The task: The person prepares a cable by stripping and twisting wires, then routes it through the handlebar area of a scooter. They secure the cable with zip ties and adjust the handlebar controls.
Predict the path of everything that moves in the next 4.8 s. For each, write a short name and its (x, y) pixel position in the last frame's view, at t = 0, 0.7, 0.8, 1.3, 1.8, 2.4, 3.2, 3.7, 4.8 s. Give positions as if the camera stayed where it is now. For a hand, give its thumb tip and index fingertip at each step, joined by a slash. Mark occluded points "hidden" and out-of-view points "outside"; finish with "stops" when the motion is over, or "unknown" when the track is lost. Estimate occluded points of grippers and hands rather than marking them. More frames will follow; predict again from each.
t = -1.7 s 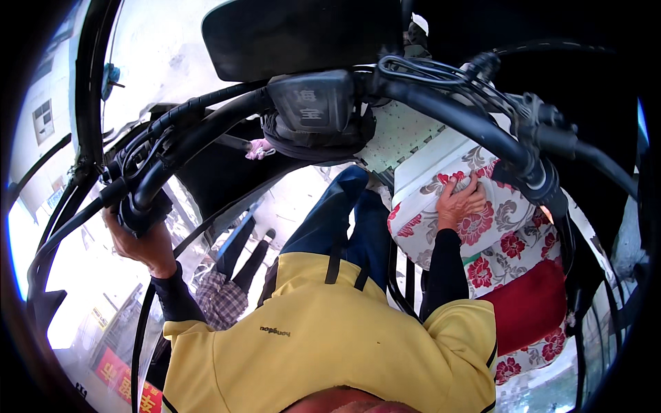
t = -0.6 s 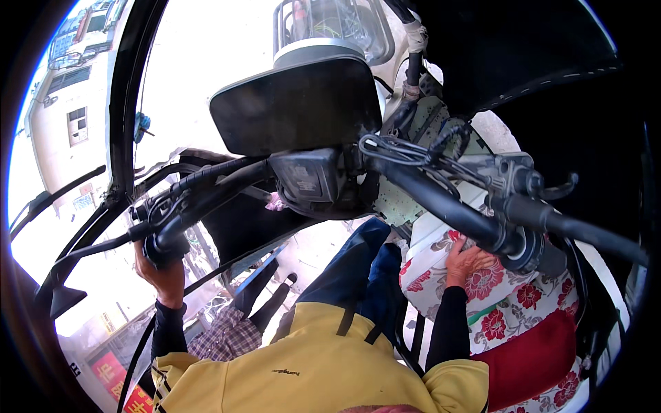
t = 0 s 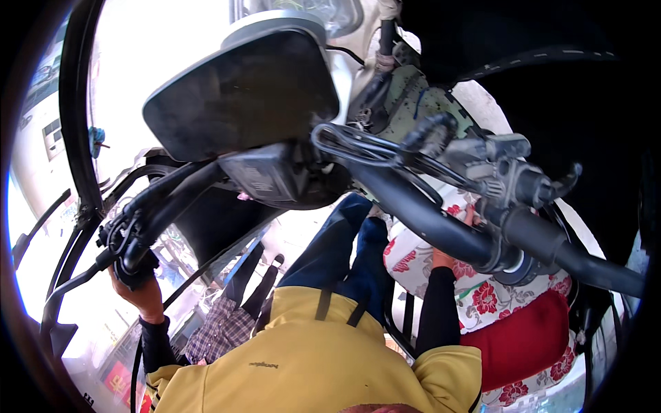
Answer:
black scooter handlebar: (274, 170) (275, 148) (267, 164) (227, 269) (173, 284) (77, 305) stops
clear plastic rain cover: hidden hidden hidden hidden (242, 125) (244, 165) (213, 122) (209, 87) (209, 87)
left hand: (132, 252)/(117, 241) (135, 233)/(112, 227) (137, 232)/(115, 227) (181, 301)/(134, 297) (203, 333)/(195, 324) (219, 297)/(217, 290) (157, 200)/(154, 190) (134, 118)/(137, 109) (177, 39)/(185, 38)
right hand: (448, 217)/(468, 212) (451, 206)/(471, 198) (454, 203)/(475, 196) (463, 177)/(489, 170) (233, 268)/(246, 237) (267, 271)/(290, 262) (257, 248)/(287, 251) (256, 246)/(269, 264) (174, 131)/(179, 129)

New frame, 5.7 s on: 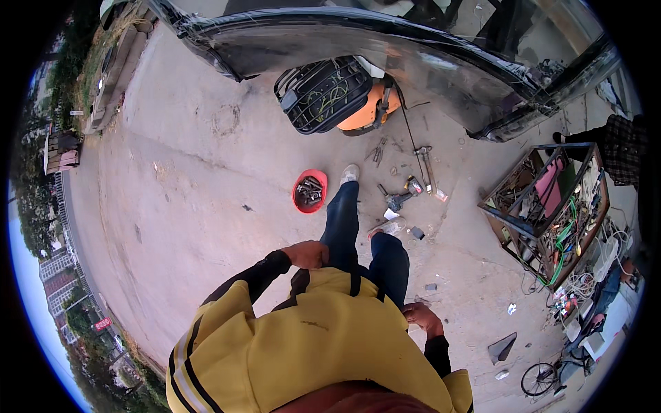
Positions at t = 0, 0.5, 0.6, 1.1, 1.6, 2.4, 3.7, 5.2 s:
long black cable: (410, 134) (410, 134) (410, 134) (410, 134) (410, 134) (404, 86) (395, 71) (398, 77)
clear plastic rain cover: (413, 67) (413, 67) (413, 67) (413, 67) (413, 67) (388, 35) (391, 26) (391, 26)
left hand: (317, 267)/(321, 264) (297, 244)/(301, 241) (301, 235)/(309, 232) (364, 106)/(371, 101) (364, 103)/(371, 98) (393, 56)/(398, 55) stops
right hand: (402, 319)/(399, 317) (355, 298)/(353, 297) (353, 293)/(351, 293) (389, 134)/(391, 129) (402, 95)/(412, 88) (401, 92)/(396, 96) (393, 85)/(390, 77) (397, 85)/(397, 75)

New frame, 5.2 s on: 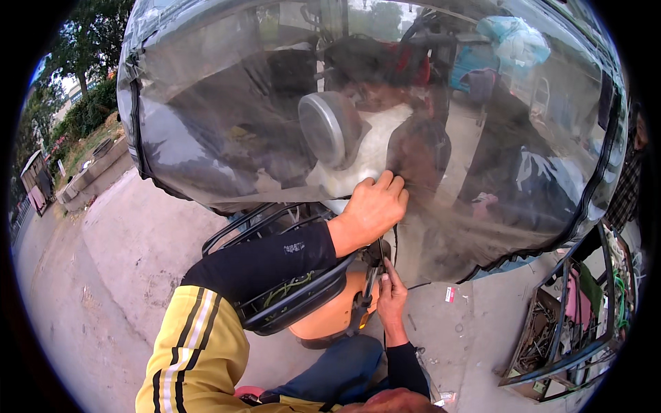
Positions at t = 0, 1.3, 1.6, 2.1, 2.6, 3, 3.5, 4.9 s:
long black cable: (382, 258) (371, 240) (373, 253) (406, 279) (415, 318) (383, 292) (386, 296) (367, 303)
clear plastic rain cover: (382, 160) (397, 182) (399, 181) (401, 180) (403, 179) (398, 162) (390, 157) (388, 157)
left hand: (389, 207)/(390, 201) (387, 185)/(384, 174) (387, 186)/(385, 177) (386, 188)/(385, 179) (387, 189)/(387, 183) (386, 197)/(389, 191) (392, 206)/(393, 196) (391, 206)/(392, 199)
right hand: (386, 264)/(384, 250) (376, 253)/(374, 242) (382, 263)/(377, 255) (383, 235)/(384, 225) (370, 222)/(372, 214) (370, 234)/(366, 217) (375, 223)/(371, 216) (377, 217)/(374, 209)

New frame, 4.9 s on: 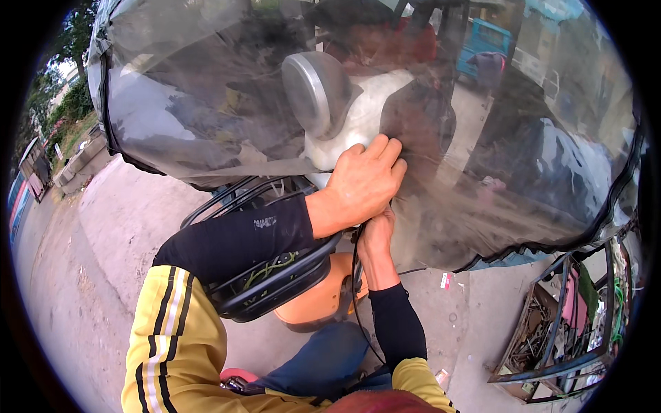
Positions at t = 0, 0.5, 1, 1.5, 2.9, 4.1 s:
long black cable: (355, 289) (364, 298) (360, 295) (365, 302) (367, 295) (370, 292)
right hand: (371, 195)/(367, 186) (371, 187)/(368, 183) (376, 181)/(370, 177) (371, 177)/(367, 174) (375, 181)/(376, 175) (379, 175)/(373, 175)

